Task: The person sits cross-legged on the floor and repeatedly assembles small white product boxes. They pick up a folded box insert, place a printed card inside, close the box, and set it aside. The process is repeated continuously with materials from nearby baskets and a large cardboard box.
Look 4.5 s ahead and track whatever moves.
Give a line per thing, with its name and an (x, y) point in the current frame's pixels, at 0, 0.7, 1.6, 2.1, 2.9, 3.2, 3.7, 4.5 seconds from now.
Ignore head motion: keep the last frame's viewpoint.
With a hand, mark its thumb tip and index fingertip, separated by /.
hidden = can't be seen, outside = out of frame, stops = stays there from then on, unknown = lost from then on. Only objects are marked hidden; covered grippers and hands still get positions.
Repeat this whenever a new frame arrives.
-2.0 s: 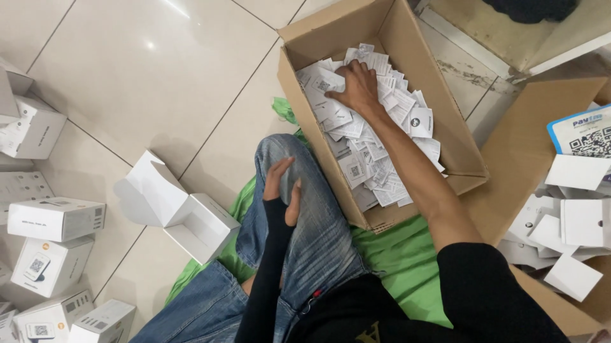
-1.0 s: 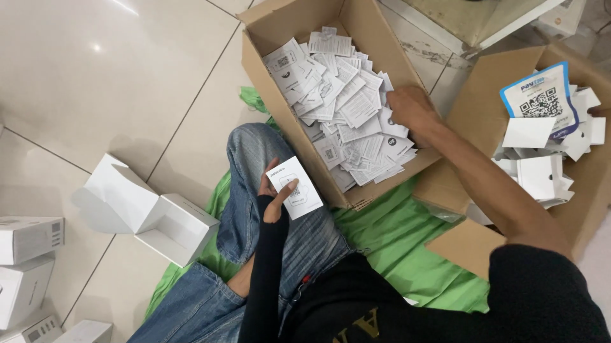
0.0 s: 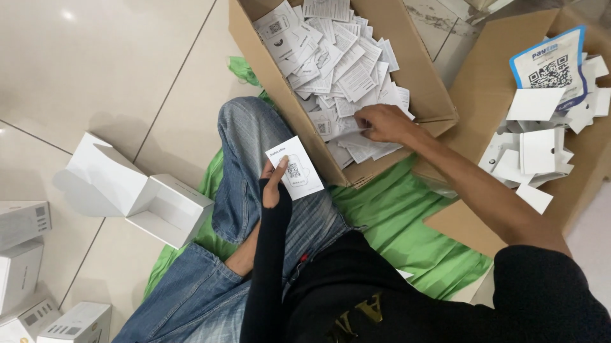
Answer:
printed QR card (first): (294, 168) (202, 203) (142, 297) (142, 297) hidden hidden hidden hidden
white slotted cardboard insert (first): hidden outside outside outside (178, 236) (177, 277) outside outside
left hand: (283, 163)/(287, 155) (200, 200)/(194, 192) outside outside (171, 204)/(169, 204) (202, 341)/(194, 340) outside outside
right hand: (366, 136)/(366, 127) (250, 170)/(225, 177) outside outside (179, 206)/(171, 208) (142, 313)/(137, 320) outside outside

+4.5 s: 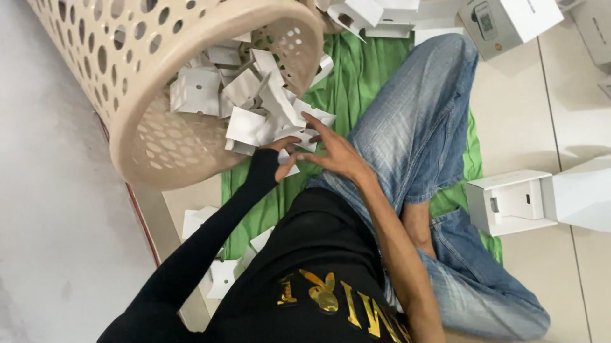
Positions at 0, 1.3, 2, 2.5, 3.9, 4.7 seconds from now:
white product box (first): (514, 202) (514, 202) (554, 240) (561, 254) (557, 240) hidden
white folded insert with round hole (first): (301, 133) (604, 262) (584, 256) hidden hidden hidden
left hand: (298, 161)/(300, 142) (581, 249)/outside outside (574, 242)/outside (537, 234)/(592, 223) outside
right hand: (303, 160)/(304, 112) (595, 298)/outside outside (585, 292)/outside (543, 279)/(609, 293) outside

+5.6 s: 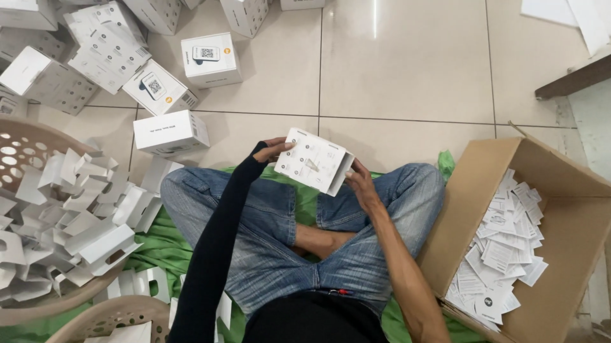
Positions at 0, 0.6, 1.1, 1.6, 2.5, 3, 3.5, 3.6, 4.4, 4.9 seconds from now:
white product box (second): (314, 162) (322, 152) (307, 160) stops
printed QR card (second): hidden hidden hidden (514, 177) (479, 190) (461, 196) (459, 216) (455, 220) (312, 170) (201, 211)
small printed leaflet (second): hidden hidden hidden hidden hidden hidden (506, 235) (518, 238) hidden hidden
left hand: (288, 147)/(291, 141) (269, 155)/(269, 144) (317, 175)/(293, 148) (456, 184)/(472, 154) (433, 184)/(437, 167) (420, 190)/(424, 177) (426, 207)/(428, 197) (424, 212)/(427, 201) (310, 178)/(301, 154) (106, 255)/(82, 249)
right hand: (346, 173)/(344, 157) (343, 75)/(328, 49) (429, 166)/(431, 153) (496, 187)/(497, 178) (492, 189)/(497, 177) (479, 234)/(477, 206) (502, 258)/(501, 246) (519, 257)/(521, 246) (329, 183)/(322, 178) (106, 240)/(91, 236)

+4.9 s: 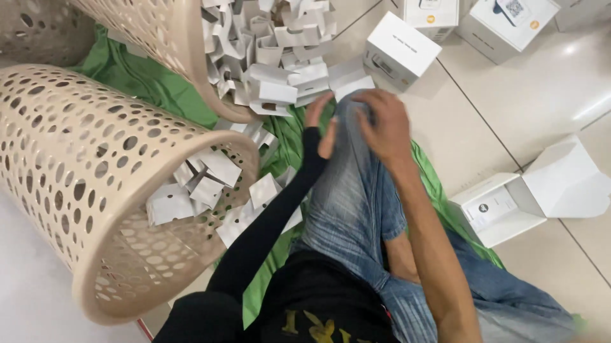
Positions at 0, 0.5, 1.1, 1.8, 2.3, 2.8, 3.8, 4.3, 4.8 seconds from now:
white product box (second): (498, 208) (498, 208) (498, 208) (498, 208) (498, 208) (498, 208) (498, 208) (498, 208) (535, 229)
white slotted cardboard insert (second): hidden (391, 141) (507, 234) (495, 200) (495, 200) (495, 200) (495, 200) (495, 200) hidden
white folded insert with round hole (second): hidden hidden hidden (279, 196) (254, 200) (391, 264) (543, 243) (548, 236) (540, 232)
left hand: (335, 117)/(330, 95) (361, 148)/(364, 114) (530, 219)/(553, 215) (382, 221)/(396, 207) (243, 213)/(222, 194) (370, 249)/(397, 223) (534, 227)/(570, 203) (524, 225)/(570, 205) (567, 217)/(590, 180)
right hand: (359, 112)/(356, 99) (420, 129)/(408, 116) (555, 250)/(570, 240) (411, 183)/(408, 173) (264, 192)/(245, 178) (426, 255)/(433, 249) (550, 279)/(600, 252) (546, 266)/(595, 246) outside

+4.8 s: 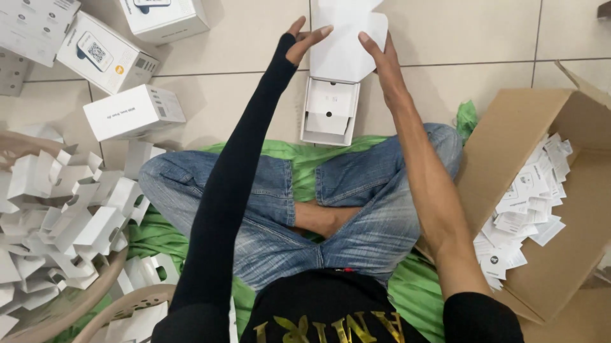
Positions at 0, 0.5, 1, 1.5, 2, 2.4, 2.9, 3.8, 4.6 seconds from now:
white product box (second): (330, 105) (337, 99) (337, 110) (333, 87) (344, 86) (347, 121) outside hidden hidden
white product box (third): (167, 17) (167, 17) (167, 17) (167, 17) (167, 17) (167, 17) (167, 17) (315, 82) (332, 89)
left hand: (323, 82)/(304, 37) (307, 107)/(312, 63) (320, 95)/(312, 64) (314, 112)/(301, 81) (331, 102)/(317, 53) (327, 146)/(344, 105) (218, 3)/outside (305, 82)/(261, 79) (326, 90)/(274, 85)
right hand: (357, 50)/(374, 31) (356, 100)/(355, 72) (359, 89)/(369, 64) (348, 114)/(355, 84) (358, 106)/(372, 62) (359, 152)/(367, 129) (332, 87)/(337, 55) (315, 130)/(349, 113) (324, 125)/(365, 114)

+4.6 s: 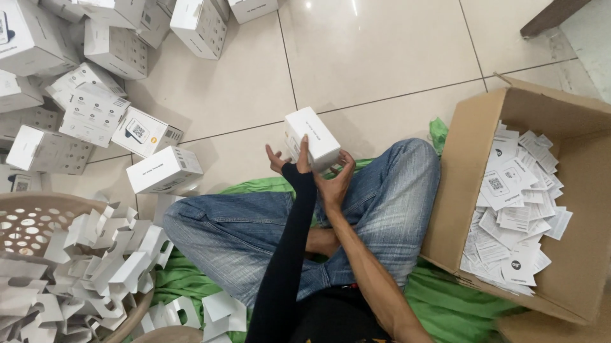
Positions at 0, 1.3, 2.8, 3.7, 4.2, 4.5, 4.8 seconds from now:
white product box (third): (313, 140) (316, 167) stops
printed QR card (third): (498, 186) (491, 201) (381, 177) (334, 163) (334, 163) (334, 163) hidden
white slotted cardboard insert (third): hidden hidden hidden hidden (113, 327) (271, 197) (314, 184)
left hand: (305, 140)/(265, 145) (364, 172)/(374, 155) (390, 174)/(388, 167) (163, 267)/(140, 259) outside (241, 218)/(238, 194) (300, 177)/(298, 168)
right hand: (311, 169)/(342, 153) (495, 209)/(515, 193) (513, 164)/(521, 156) (176, 241)/(165, 240) (134, 303)/(129, 301) (294, 213)/(288, 206) (334, 175)/(336, 153)

